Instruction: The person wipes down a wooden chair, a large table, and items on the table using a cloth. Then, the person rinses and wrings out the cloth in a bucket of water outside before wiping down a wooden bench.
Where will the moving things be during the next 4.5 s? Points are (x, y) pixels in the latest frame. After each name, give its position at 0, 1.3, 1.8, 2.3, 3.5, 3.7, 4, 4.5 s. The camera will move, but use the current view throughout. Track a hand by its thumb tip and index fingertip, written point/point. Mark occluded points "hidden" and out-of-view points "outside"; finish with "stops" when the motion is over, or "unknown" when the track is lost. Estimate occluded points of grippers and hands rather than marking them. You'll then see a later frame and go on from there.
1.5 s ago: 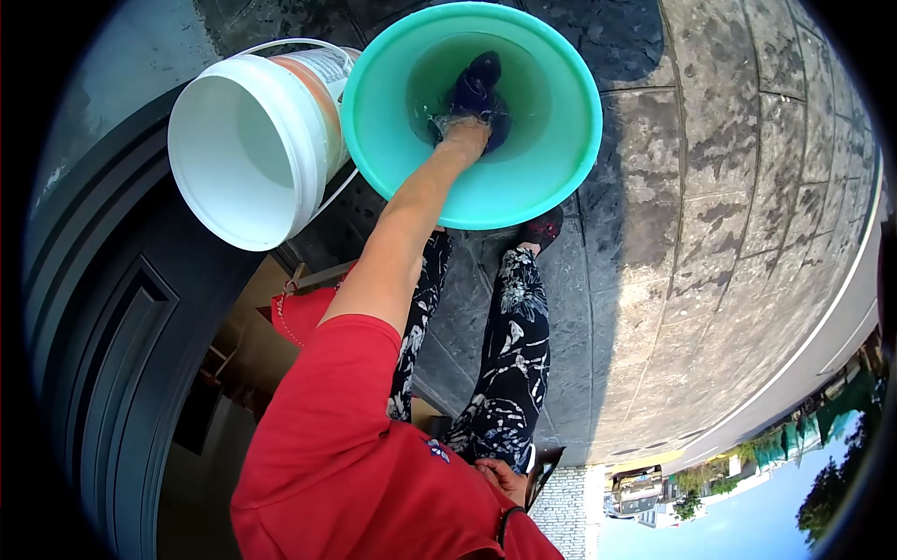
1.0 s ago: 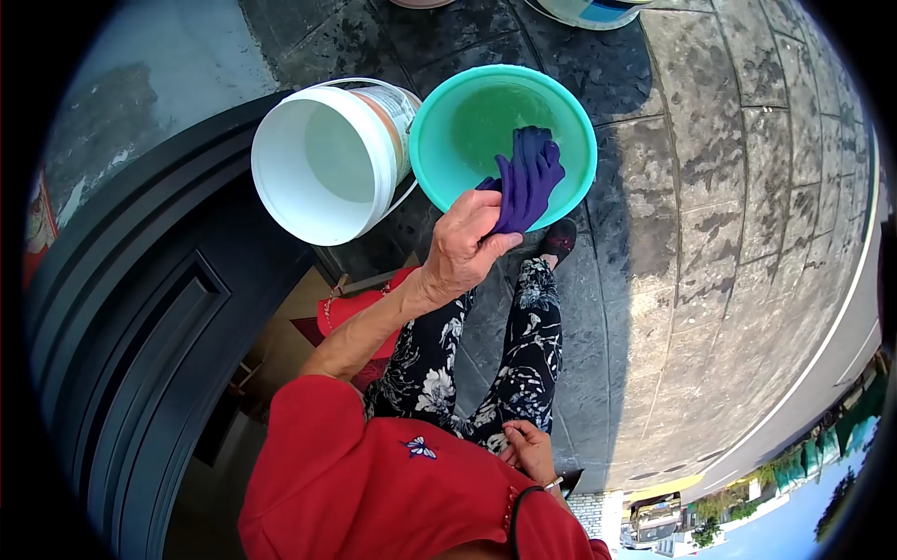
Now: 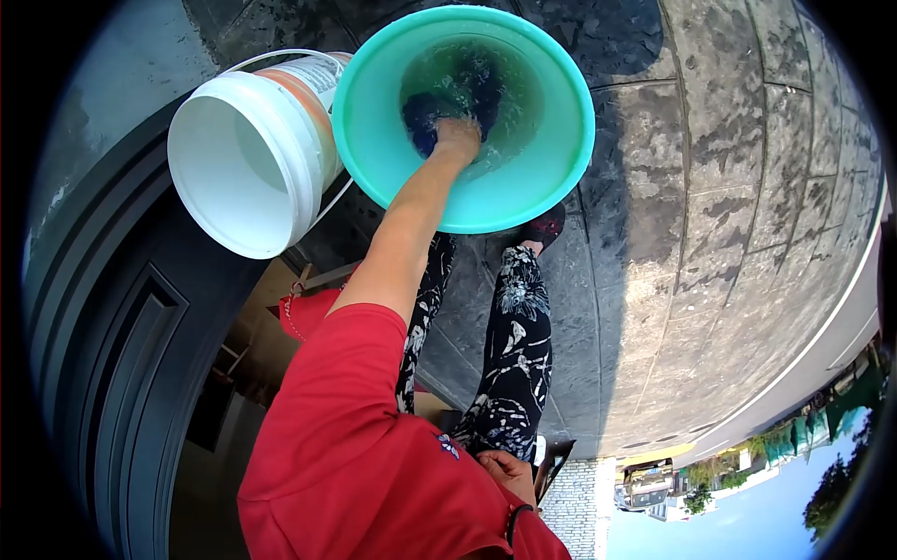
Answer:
purple cloth: (451, 106) (513, 108) (486, 124) (438, 181) (471, 207) (438, 196) (387, 285) (407, 471)
left hand: (472, 142)/(468, 132) (473, 100)/(476, 84) (473, 187)/(495, 172) (415, 128)/(429, 100) (469, 142)/(466, 130) (427, 144)/(426, 139) (340, 161)/(358, 157) (351, 396)/(384, 371)
right hand: (484, 460)/(478, 457) (521, 126)/(542, 126) (524, 108)/(478, 123) (506, 158)/(437, 149) (410, 257)/(477, 226) (389, 273)/(469, 242) (335, 354)/(385, 277) (390, 531)/(380, 516)

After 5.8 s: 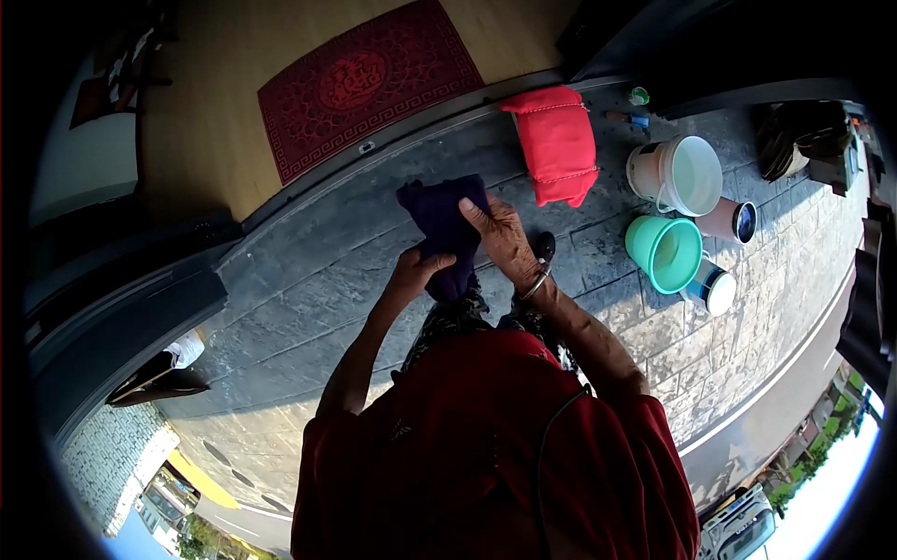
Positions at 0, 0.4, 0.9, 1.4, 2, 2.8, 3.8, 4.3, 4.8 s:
purple cloth: (447, 227) (458, 178) (398, 60) (320, 42) (277, 22) outside outside hidden hidden
left hand: (450, 257)/(450, 254) (413, 238)/(402, 213) (399, 74)/(407, 63) (328, 57)/(337, 44) (250, 48)/(267, 31) outside unknown
right hand: (466, 204)/(460, 207) (456, 116)/(435, 120) (418, 34)/(413, 26) (362, 60)/(367, 40) (335, 2)/outside unknown

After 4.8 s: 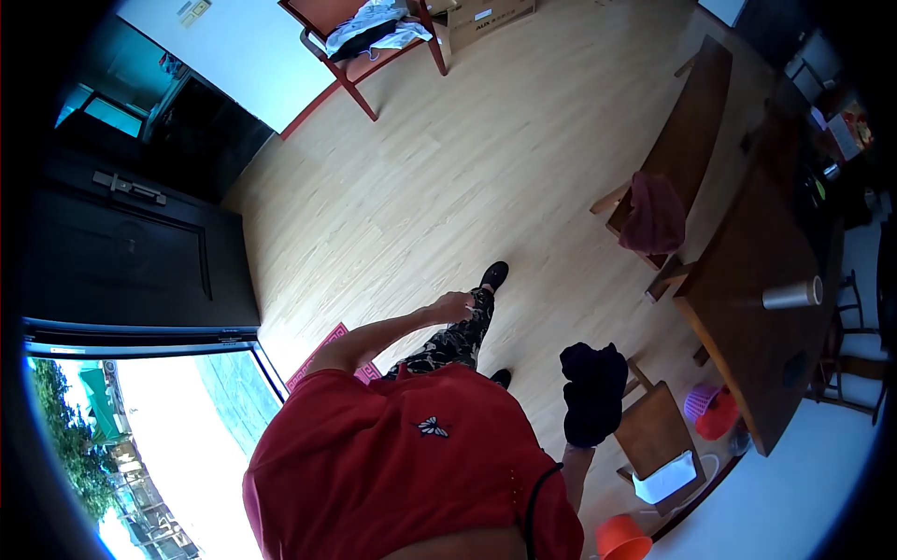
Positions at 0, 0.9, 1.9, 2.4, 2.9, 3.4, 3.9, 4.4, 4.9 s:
purple cloth: (593, 392) (651, 256) (675, 290) (726, 196) (673, 317) (687, 244) (740, 183) (753, 143) (765, 101)
dusty pink towel: (653, 214) (653, 231) (541, 114) (541, 127) (556, 105) (609, 93) (638, 52) (655, 35) (683, 38)
left hand: (471, 314)/(474, 305) (645, 224)/(663, 225) (548, 97)/(547, 100) (537, 106)/(539, 110) (561, 81)/(560, 84) (614, 73)/(612, 76) (641, 45)/(641, 46) (655, 22)/(654, 23) (682, 25)/(679, 27)
right hand: (589, 375)/(601, 358) (652, 244)/(660, 241) (669, 258)/(671, 275) (724, 177)/(731, 189) (678, 309)/(671, 331) (686, 225)/(682, 245) (738, 167)/(738, 181) (751, 131)/(753, 142) (761, 90)/(765, 97)

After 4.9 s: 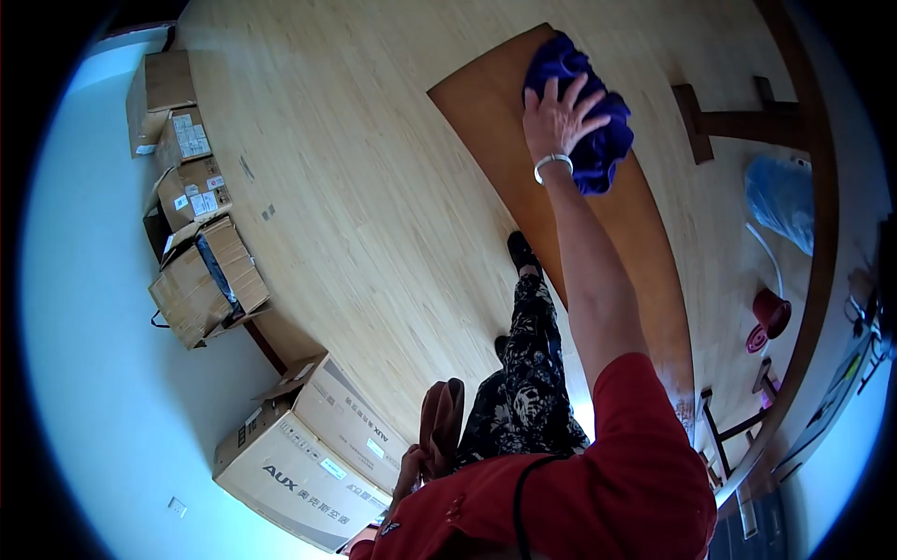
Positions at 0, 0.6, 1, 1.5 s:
purple cloth: (579, 115) (554, 219) (625, 374) (594, 344)
dusty pink towel: (440, 426) (392, 397) (366, 375) (361, 333)
left hand: (426, 456)/(429, 453) (369, 423)/(377, 422) (336, 394)/(344, 395) (320, 352)/(323, 357)
right hand: (532, 93)/(554, 80) (528, 251)/(520, 222) (600, 389)/(625, 377) (603, 352)/(611, 350)

